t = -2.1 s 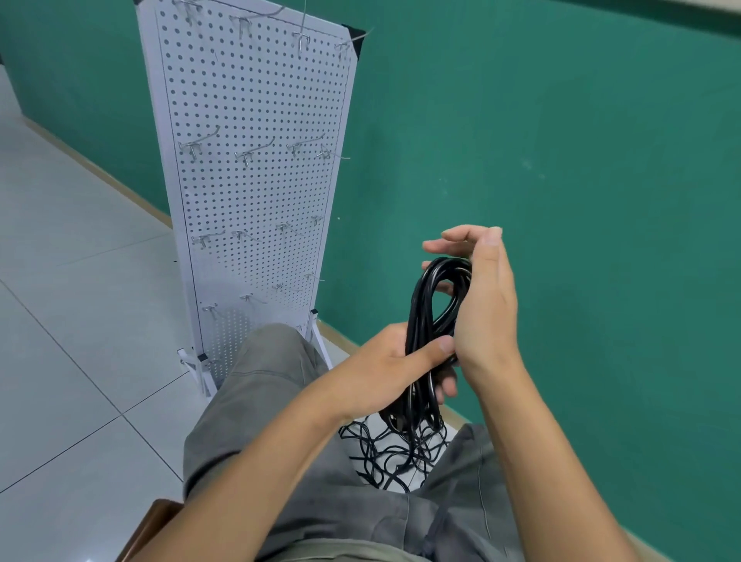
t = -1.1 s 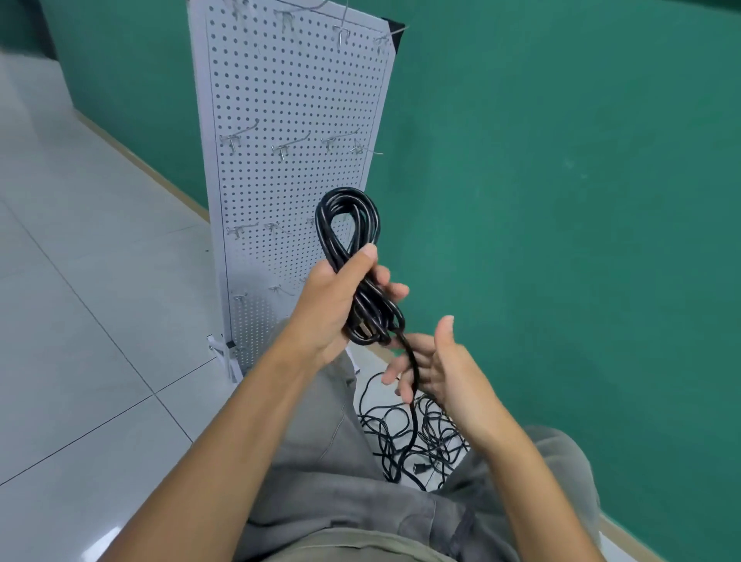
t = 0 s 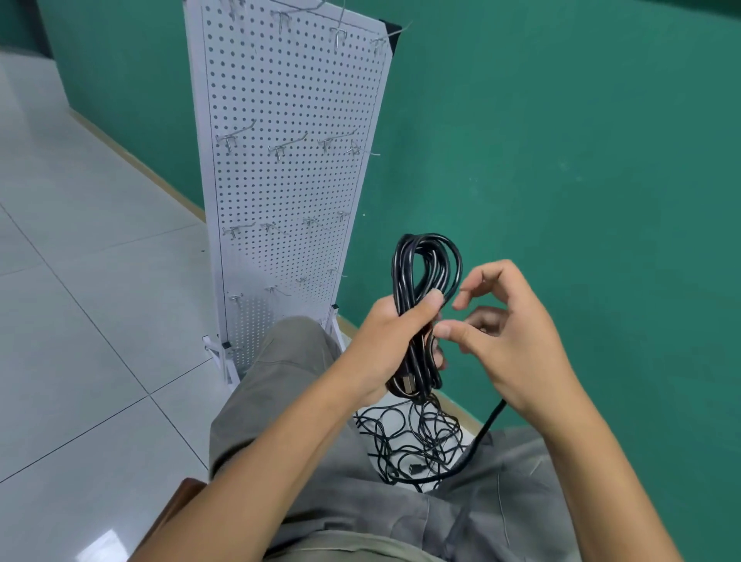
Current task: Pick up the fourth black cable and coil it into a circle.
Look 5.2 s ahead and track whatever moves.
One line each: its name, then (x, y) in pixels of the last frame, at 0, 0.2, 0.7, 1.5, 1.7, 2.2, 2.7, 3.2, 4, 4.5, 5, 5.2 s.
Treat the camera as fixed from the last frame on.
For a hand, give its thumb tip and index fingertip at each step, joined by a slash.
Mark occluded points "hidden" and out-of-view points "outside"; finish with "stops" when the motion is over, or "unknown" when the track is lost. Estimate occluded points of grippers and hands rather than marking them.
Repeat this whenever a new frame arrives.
black power extension cable: (419, 313) (431, 319) (397, 291) (450, 340) (444, 337) (453, 361) (454, 358) (420, 326) (344, 282) (419, 323) (400, 301) (400, 305)
left hand: (439, 293)/(437, 321) (448, 289)/(441, 333) (433, 291)/(406, 300) (474, 347)/(466, 355) (467, 347)/(476, 347) (489, 366)/(484, 379) (497, 358)/(483, 370) (442, 303)/(445, 318) (360, 268)/(358, 288) (429, 289)/(443, 331) (428, 323)/(407, 327) (421, 332)/(407, 327)
right hand: (434, 328)/(463, 296) (437, 328)/(489, 294) (453, 334)/(451, 340) (488, 268)/(480, 283) (476, 260)/(489, 257) (468, 263)/(463, 279) (480, 252)/(478, 263) (477, 268)/(420, 280) (395, 348)/(370, 336) (428, 332)/(455, 311) (453, 321)/(454, 320) (476, 324)/(463, 326)

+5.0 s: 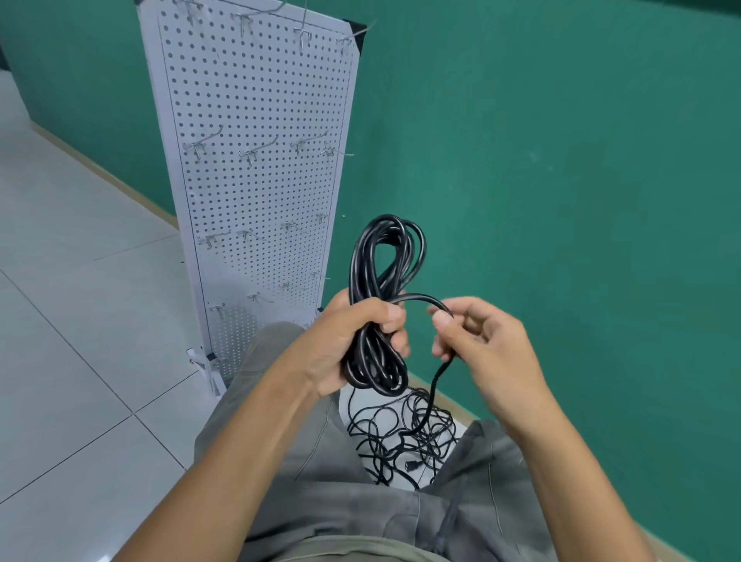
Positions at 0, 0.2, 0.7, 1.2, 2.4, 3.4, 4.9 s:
black power extension cable: (377, 301) (377, 305) (428, 338) (418, 343) (358, 306) (377, 305) (404, 326)
left hand: (406, 321)/(385, 326) (400, 331)/(386, 326) (458, 344)/(460, 345) (456, 344)/(444, 356) (377, 289)/(378, 326) (405, 314)/(386, 332) (435, 323)/(427, 341)
right hand: (431, 317)/(433, 317) (453, 319)/(441, 322) (457, 264)/(446, 280) (442, 259)/(447, 247) (387, 353)/(390, 341) (439, 338)/(437, 342) (444, 259)/(421, 264)

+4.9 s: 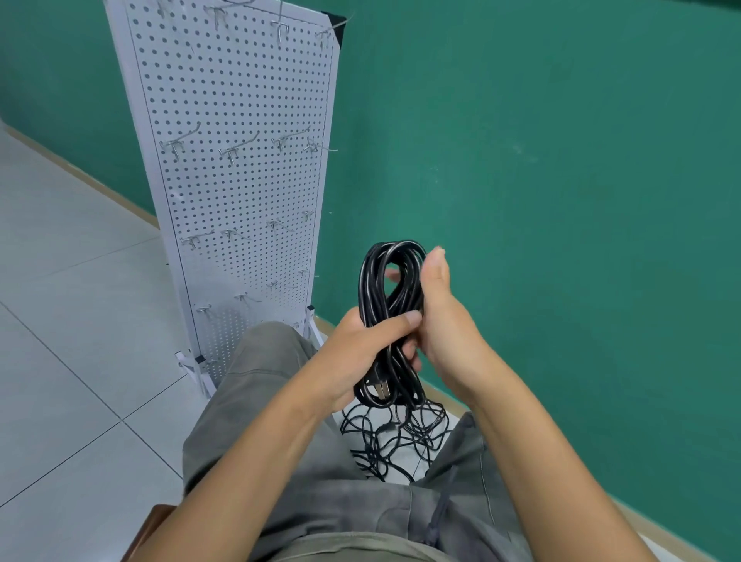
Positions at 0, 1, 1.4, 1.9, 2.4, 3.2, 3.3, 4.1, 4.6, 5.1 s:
black power extension cable: (390, 321) (316, 292) (376, 314) (390, 327) (357, 304) (393, 337) (393, 337) (283, 278) (310, 289) (369, 320)
left hand: (420, 317)/(413, 336) (335, 274)/(340, 299) (397, 296)/(392, 327) (433, 321)/(414, 344) (392, 309)/(376, 323) (422, 348)/(426, 352) (424, 351)/(424, 356) (307, 255)/(305, 270) (335, 278)/(336, 301) (383, 286)/(368, 339)
right hand: (427, 252)/(406, 259) (377, 358)/(356, 344) (382, 349)/(416, 317) (399, 331)/(450, 311) (445, 312)/(434, 326) (430, 250)/(413, 236) (431, 249)/(419, 225) (373, 334)/(338, 363) (368, 350)/(335, 325) (375, 326)/(417, 304)

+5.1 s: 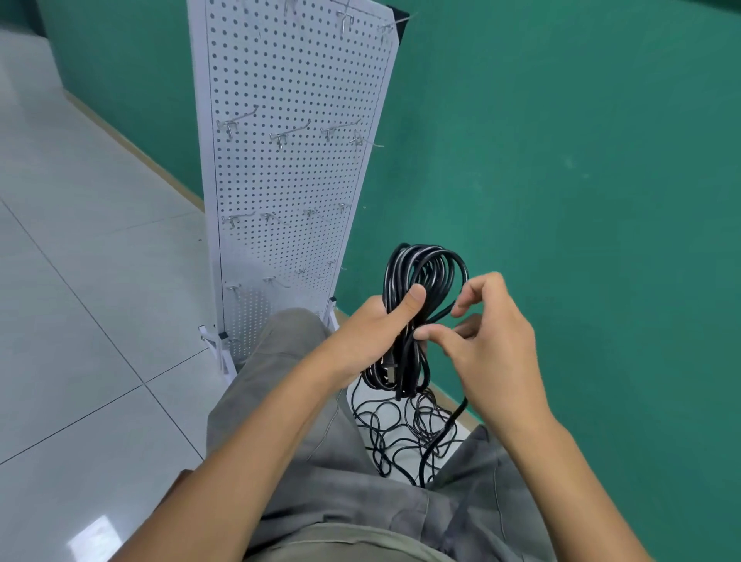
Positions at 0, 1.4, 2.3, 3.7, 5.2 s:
black power extension cable: (409, 319) (412, 315) (420, 313) (424, 308) (434, 312)
left hand: (427, 287)/(405, 338) (443, 314)/(430, 324) (451, 323)/(452, 320) (458, 318)/(460, 315) (475, 338)/(444, 297)
right hand: (414, 326)/(462, 309) (481, 241)/(448, 255) (482, 250)/(460, 252) (504, 222)/(398, 286) (440, 297)/(482, 333)

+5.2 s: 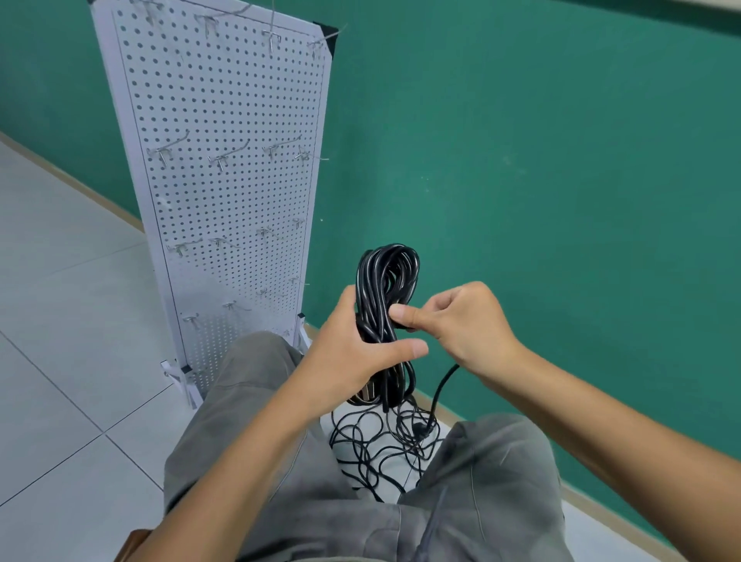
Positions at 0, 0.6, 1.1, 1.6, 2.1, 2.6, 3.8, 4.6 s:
black power extension cable: (383, 324) (355, 341) (423, 360) (382, 311) (374, 319) (363, 320) (402, 348) (378, 320)
left hand: (424, 346)/(392, 307) (387, 347)/(353, 358) (448, 368)/(415, 377) (395, 298)/(405, 320) (384, 288)/(357, 291) (379, 291)/(363, 318) (429, 360)/(420, 342) (372, 291)/(360, 296)
right hand: (388, 308)/(432, 339) (427, 314)/(444, 330) (378, 253)/(381, 255) (370, 264)/(367, 291) (385, 298)/(393, 319) (369, 300)/(386, 335) (369, 264)/(376, 286) (387, 310)/(368, 314)

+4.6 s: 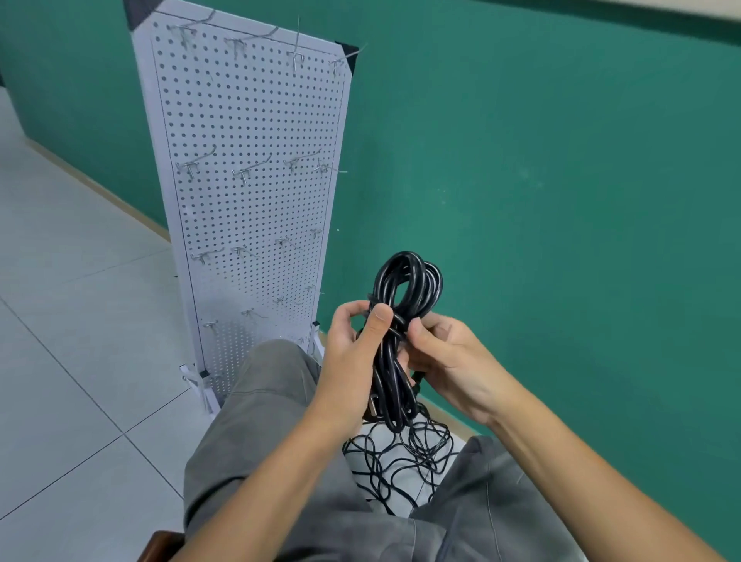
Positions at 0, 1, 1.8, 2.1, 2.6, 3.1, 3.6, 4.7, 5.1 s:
black power extension cable: (396, 333) (381, 344) (381, 350) (380, 342) (383, 331) (393, 335) stops
left hand: (392, 304)/(378, 308) (395, 316)/(381, 333) (400, 326)/(401, 328) (398, 320)/(395, 312) (405, 311)/(394, 293) (379, 296)/(395, 282) (378, 305)/(397, 293) (382, 300)/(391, 280) (383, 310)/(394, 287)
right hand: (405, 323)/(386, 326) (414, 361)/(411, 344) (410, 318)/(400, 328) (403, 320)/(396, 325) (417, 295)/(433, 281) (415, 295)/(422, 290) (405, 301)/(406, 301) (427, 304)/(408, 284) (423, 310)/(404, 290)

